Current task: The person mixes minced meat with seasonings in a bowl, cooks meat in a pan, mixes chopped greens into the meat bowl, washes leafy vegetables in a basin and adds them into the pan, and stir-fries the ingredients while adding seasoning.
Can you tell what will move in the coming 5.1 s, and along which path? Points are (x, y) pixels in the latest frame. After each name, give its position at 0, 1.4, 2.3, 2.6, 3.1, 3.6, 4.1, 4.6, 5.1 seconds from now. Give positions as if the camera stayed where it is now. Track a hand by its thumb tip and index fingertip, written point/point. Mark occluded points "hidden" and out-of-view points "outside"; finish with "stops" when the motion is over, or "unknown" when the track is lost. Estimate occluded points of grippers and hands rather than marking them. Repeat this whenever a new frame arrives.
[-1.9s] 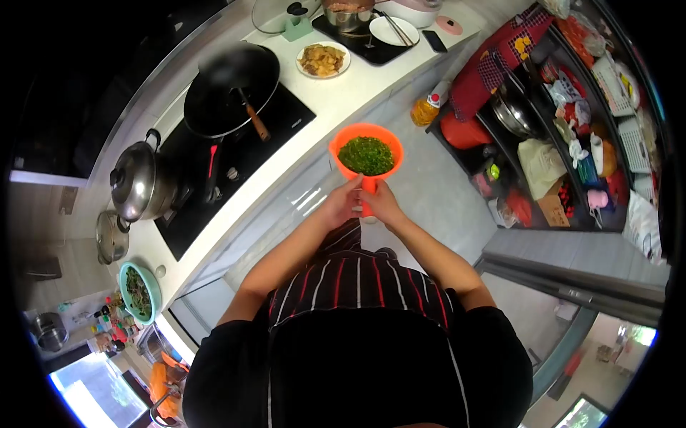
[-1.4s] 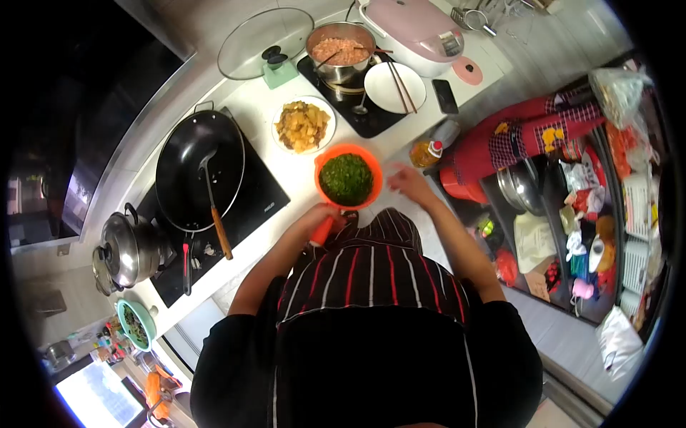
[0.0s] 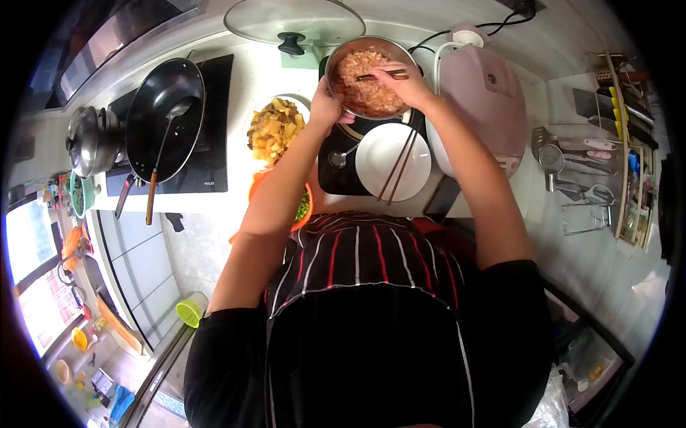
steel pot of minced meat: (370, 79) (360, 80) (358, 77) (359, 77) (338, 108) (191, 383) (171, 410) (150, 382) (139, 376)
dark mixing chopsticks: (382, 75) (383, 64) (375, 65) (402, 56) (397, 70) (207, 328) (167, 399) (138, 385) (127, 378)
left hand: (344, 93)/(332, 77) (338, 98)/(332, 74) (338, 95)/(329, 76) (340, 103)/(342, 94) (336, 122)/(340, 108) (238, 298)/(236, 275) (202, 377)/(194, 360) (180, 372)/(178, 364) (159, 365)/(158, 360)
right hand: (377, 72)/(375, 70) (379, 63)/(374, 69) (367, 67)/(363, 69) (398, 53)/(394, 57) (416, 41)/(404, 58) (220, 279)/(235, 274) (170, 385)/(175, 379) (137, 377)/(142, 374) (125, 373)/(127, 369)

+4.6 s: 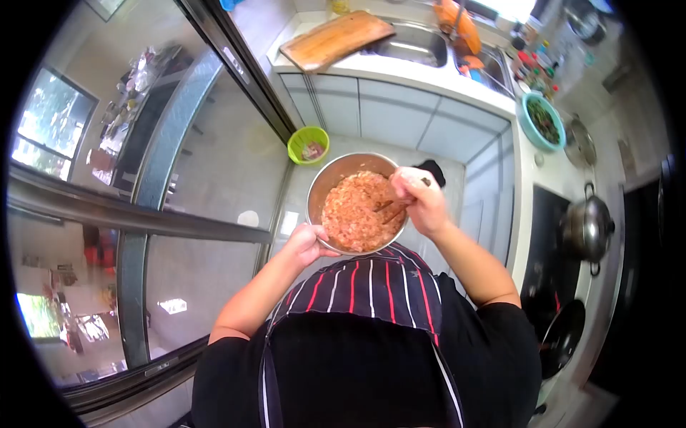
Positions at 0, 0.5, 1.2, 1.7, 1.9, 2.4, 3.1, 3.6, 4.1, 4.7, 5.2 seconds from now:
steel pot of minced meat: (358, 203) (297, 85) (301, 45) (303, 45) (304, 46) (304, 47) (305, 47) (305, 47) (305, 48) (305, 40) (305, 39)
dark mixing chopsticks: (401, 199) (315, 53) (292, 33) (309, 28) (309, 28) (310, 27) (312, 26) hidden hidden (324, 35) (322, 31)
left hand: (321, 235)/(331, 228) (282, 106)/(290, 106) (291, 57)/(287, 59) (294, 57)/(296, 60) (296, 60)/(300, 61) (297, 60)/(300, 63) (299, 61)/(300, 61) (298, 60)/(298, 63) (297, 61)/(297, 64) (296, 52)/(302, 54) (322, 73)/(326, 79)
right hand: (393, 175)/(394, 198) (304, 27)/(312, 41) (283, 20)/(287, 27) (295, 19)/(301, 25) (278, 23)/(284, 28) (290, 21)/(293, 26) (296, 18)/(303, 22) (290, 20)/(296, 24) (303, 10)/(307, 16) (325, 20)/(335, 19) (432, 92)/(437, 95)

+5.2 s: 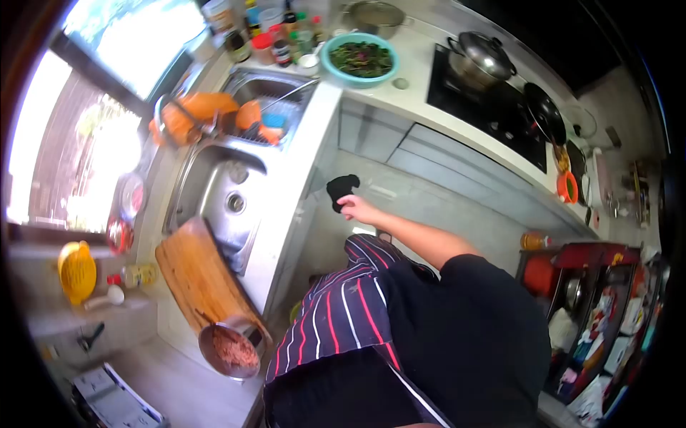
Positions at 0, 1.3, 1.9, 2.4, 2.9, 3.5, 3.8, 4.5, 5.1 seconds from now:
glass pot lid: (374, 14) (379, 13) outside (350, 21) (374, 9) (483, 22) (532, 70) (529, 82) (541, 88)
metal ladle: hidden hidden (394, 13) (394, 7) outside (514, 9) (572, 58) (557, 112) (566, 108)
left hand: (284, 330)/(286, 323) (382, 5)/(381, 2) outside (347, 8)/(352, 12) (370, 2)/(375, 2) (491, 28)/(491, 19) (537, 76)/(539, 66) (531, 75)/(531, 78) (543, 82)/(543, 84)
right hand: (340, 212)/(337, 202) (406, 38)/(413, 33) (401, 14)/(400, 17) (415, 8)/(410, 10) outside (543, 17)/(537, 15) (593, 68)/(588, 66) (561, 120)/(560, 119) (568, 117)/(568, 112)

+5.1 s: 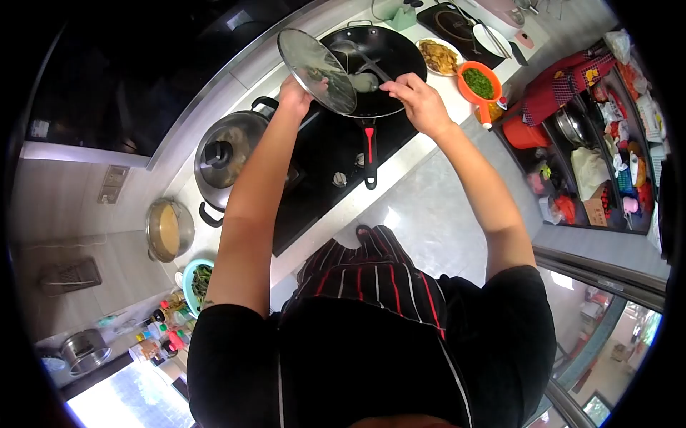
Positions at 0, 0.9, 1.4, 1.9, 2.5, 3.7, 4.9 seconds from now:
glass pot lid: (317, 72) (340, 49) (285, 45) (144, 179) (143, 249) (163, 232) (163, 232)
metal ladle: (377, 85) (380, 85) (384, 97) (413, 69) (217, 149) (154, 276) hidden
wooden-handled metal spatula: (381, 72) (381, 72) (381, 72) (381, 72) (381, 72) (381, 72) (384, 86)
left hand: (307, 69)/(313, 67) (329, 43)/(330, 47) (273, 41)/(286, 34) (139, 188)/(137, 172) (136, 258)/(138, 253) (164, 289)/(155, 284) (296, 398)/(290, 395)
right hand: (394, 95)/(387, 88) (408, 113)/(399, 107) (400, 118)/(397, 114) (438, 97)/(433, 94) (171, 202)/(174, 195) (240, 283)/(229, 276) (383, 105)/(375, 91)

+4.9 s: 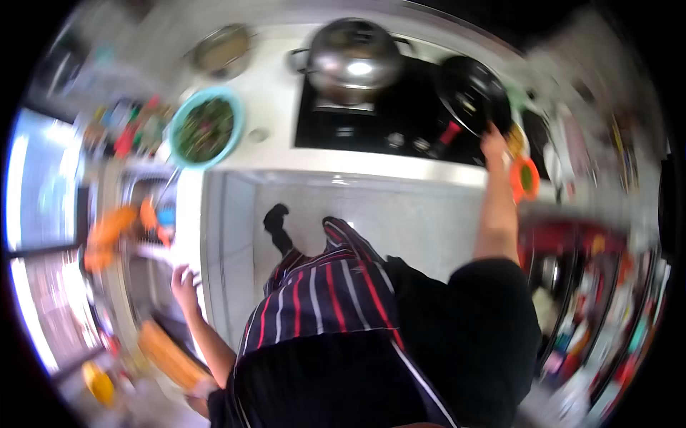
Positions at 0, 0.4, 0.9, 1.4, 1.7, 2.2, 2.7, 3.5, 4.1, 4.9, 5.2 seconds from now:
wooden-handled metal spatula: (489, 116) (489, 120) hidden hidden hidden hidden (487, 129) (487, 129) (494, 118) (491, 130) (492, 129)
blue and white patterned bowl: hidden (103, 310) (103, 310) (103, 310) (105, 312) (129, 305) (238, 249) (452, 104) (422, 103) (427, 105) (439, 93)
raw meat slices: hidden hidden (106, 312) (106, 312) (109, 311) (136, 305) hidden hidden (415, 125) (415, 127) (426, 115)
left hand: (193, 282)/(189, 274) (209, 290)/(207, 286) (183, 315)/(179, 307) (113, 321)/(116, 317) (113, 319)/(110, 316) (138, 321)/(134, 312) (222, 273)/(225, 257) (428, 104)/(436, 100) (398, 102)/(401, 96) (404, 108)/(406, 100) (419, 96)/(420, 86)
right hand: (479, 124)/(481, 112) (490, 143)/(502, 139) (426, 68)/(434, 51) (199, 194)/(190, 176) (170, 241)/(162, 232) (120, 312)/(115, 312) (232, 283)/(233, 273) (453, 116)/(452, 107) (496, 146)/(503, 138) (498, 159)/(500, 151) (499, 156)/(503, 148)

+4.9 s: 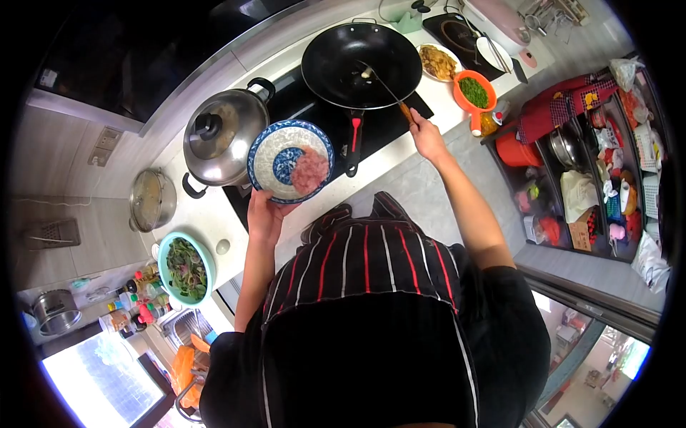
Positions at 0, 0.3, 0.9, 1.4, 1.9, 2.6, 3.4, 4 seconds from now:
wooden-handled metal spatula: (390, 92) (391, 90) (380, 74) (397, 76) (393, 74) (389, 75) hidden hidden
blue and white patterned bowl: (290, 160) (291, 139) (335, 50) (346, 46) (318, 25) (266, 94) (271, 382) (231, 354)
raw meat slices: (309, 171) (310, 151) (338, 69) (358, 76) (358, 76) (358, 76) (358, 76) hidden
left hand: (270, 189)/(273, 171) (273, 165)/(273, 146) (324, 56)/(316, 39) (333, 48)/(332, 27) (312, 34)/(299, 18) (258, 130)/(257, 110) (286, 390)/(275, 383) (306, 415)/(305, 408)
right hand: (414, 123)/(413, 109) (413, 119)/(412, 105) (419, 105)/(412, 89) (429, 101)/(422, 87) (421, 99)/(413, 85) (416, 98)/(405, 81) (271, 363)/(274, 354) (237, 348)/(230, 342)

